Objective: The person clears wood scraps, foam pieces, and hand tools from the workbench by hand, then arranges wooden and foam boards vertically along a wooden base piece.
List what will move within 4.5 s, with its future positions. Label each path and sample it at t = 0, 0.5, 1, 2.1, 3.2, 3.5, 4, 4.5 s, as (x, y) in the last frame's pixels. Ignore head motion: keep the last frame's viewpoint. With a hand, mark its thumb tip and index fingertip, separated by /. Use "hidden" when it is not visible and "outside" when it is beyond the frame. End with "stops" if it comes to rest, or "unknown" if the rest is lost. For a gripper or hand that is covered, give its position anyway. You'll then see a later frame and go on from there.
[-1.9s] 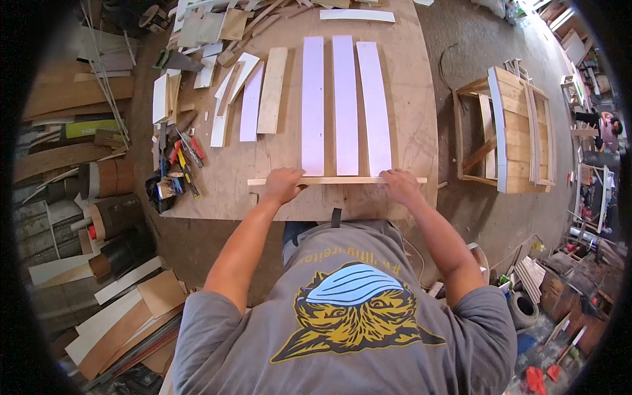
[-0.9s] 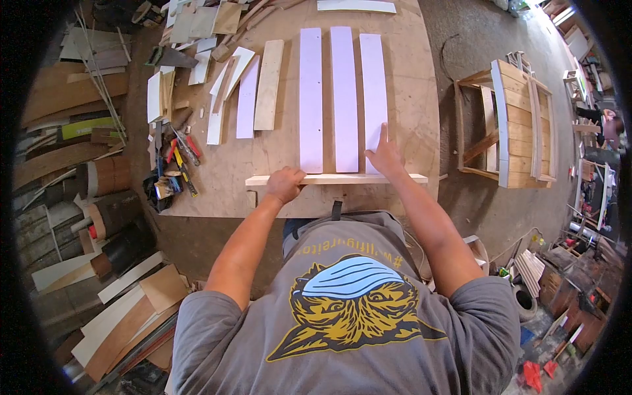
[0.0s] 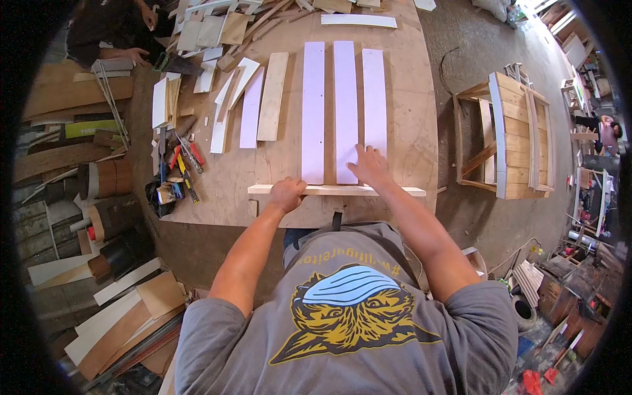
left hand: (302, 194)/(301, 189) (302, 194)/(301, 190) (302, 194)/(301, 189) (301, 194)/(301, 189) (303, 198)/(300, 186) (283, 189)/(274, 174) (250, 136)/(245, 136) (259, 144)/(240, 130)
right hand: (350, 165)/(362, 146) (366, 162)/(383, 135) (365, 163)/(384, 135) (333, 161)/(346, 132) (348, 154)/(362, 139) (289, 154)/(297, 132) (267, 127)/(285, 123) (272, 147)/(285, 135)

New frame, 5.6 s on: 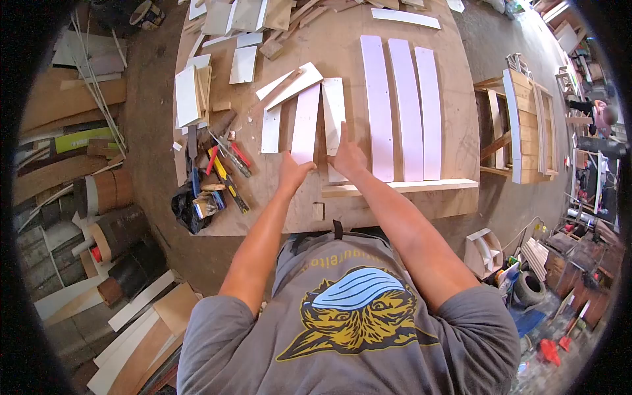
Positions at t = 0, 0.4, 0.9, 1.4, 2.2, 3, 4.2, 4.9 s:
short lilac board: (305, 124) (306, 133) (309, 129) (326, 120) (458, 128) (452, 137) stops
left hand: (313, 165)/(297, 157) (315, 174)/(300, 165) (322, 169)/(305, 161) (339, 169)/(328, 155) (395, 165)/(377, 154) (405, 195)/(404, 183) stops
right hand: (328, 160)/(348, 123) (330, 163)/(350, 130) (336, 158)/(357, 128) (326, 144)/(341, 126) (454, 148)/(468, 142) (449, 152)/(461, 143) (462, 175)/(463, 174) (429, 151)/(441, 126)

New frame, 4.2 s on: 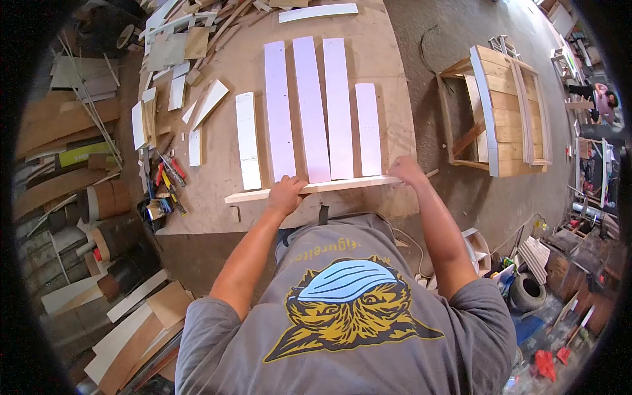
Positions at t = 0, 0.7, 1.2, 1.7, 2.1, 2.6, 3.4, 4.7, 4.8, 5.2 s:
white board with bare wood back: (248, 140) (248, 140) (248, 140) (248, 140) (248, 140) (248, 140) (247, 140) (235, 146) stops
left hand: (304, 196)/(305, 186) (302, 194)/(304, 185) (299, 194)/(303, 186) (300, 194)/(304, 186) (298, 195)/(301, 183) (282, 200)/(273, 180) (235, 201)/(234, 194) (236, 200)/(235, 192) (235, 201)/(235, 192) (218, 197)/(212, 188)
right hand: (387, 171)/(393, 170) (329, 149)/(345, 119) (329, 144)/(348, 116) (332, 143)/(350, 115) (336, 144)/(351, 119) (301, 152)/(311, 139) (237, 169)/(257, 144) (226, 173)/(244, 147) (226, 173)/(244, 148) (253, 159)/(273, 145)

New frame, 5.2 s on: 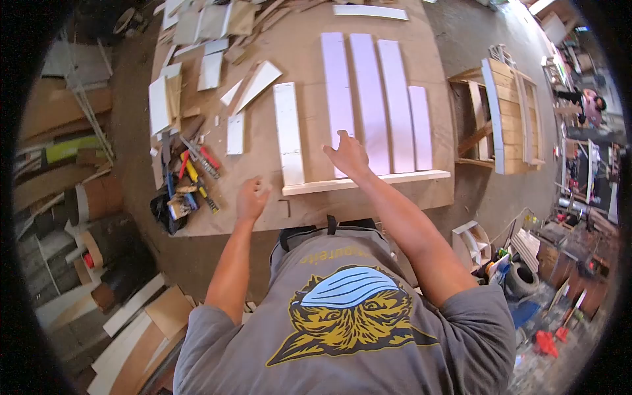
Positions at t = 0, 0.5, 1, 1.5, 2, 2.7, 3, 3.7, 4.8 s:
short lilac board: (421, 127) (421, 127) (420, 127) (421, 127) (427, 128) (428, 112) (429, 110) (429, 116) (432, 128)
left hand: (269, 190)/(261, 179) (368, 183)/(361, 163) (383, 188)/(379, 173) stops
right hand: (326, 147)/(343, 135) (432, 146)/(439, 143) (420, 146)/(432, 133) (421, 146)/(433, 133) (426, 146)/(435, 135) (434, 131)/(442, 118) (426, 164)/(422, 165) (431, 141)/(442, 126) (430, 154)/(442, 141)

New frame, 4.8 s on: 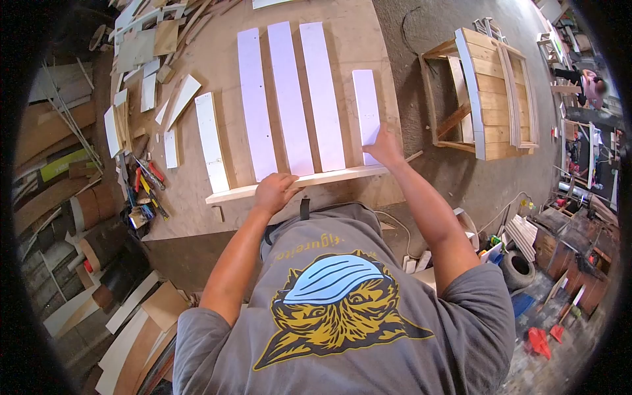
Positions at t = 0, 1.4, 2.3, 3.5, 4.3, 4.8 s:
left hand: (299, 190)/(296, 179) (300, 190)/(295, 179) (299, 189)/(296, 179) (300, 189)/(295, 179) (275, 194)/(271, 184) (260, 196)/(259, 186)
right hand: (364, 147)/(381, 130) (324, 138)/(340, 105) (324, 137)/(341, 107) (360, 128)/(376, 110) (280, 141)/(296, 108) (285, 141)/(300, 109)

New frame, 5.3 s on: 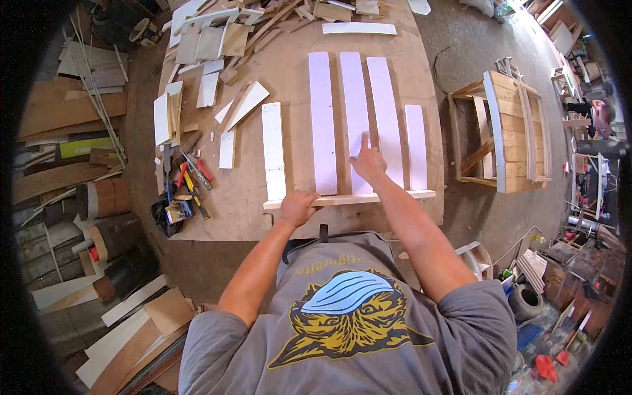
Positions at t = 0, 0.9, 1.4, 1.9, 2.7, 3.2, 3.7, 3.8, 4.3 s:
long lilac board with dark holes: (323, 121) (324, 124) (324, 123) (323, 123) (318, 123) (309, 123) (305, 124) stops
left hand: (318, 208)/(316, 198) (302, 207)/(302, 199) (300, 209)/(300, 200) (298, 212)/(291, 197) (289, 209)/(288, 201) (289, 209)/(288, 201) (289, 209)/(288, 201) (289, 210)/(289, 201) (291, 206)/(281, 190)
right hand: (352, 159)/(368, 133) (318, 173)/(339, 140) (325, 168)/(345, 147) (323, 170)/(348, 144) (309, 171)/(335, 141) (302, 172)/(327, 142) (299, 171)/(322, 141) (298, 172)/(322, 141) (358, 140)/(375, 126)

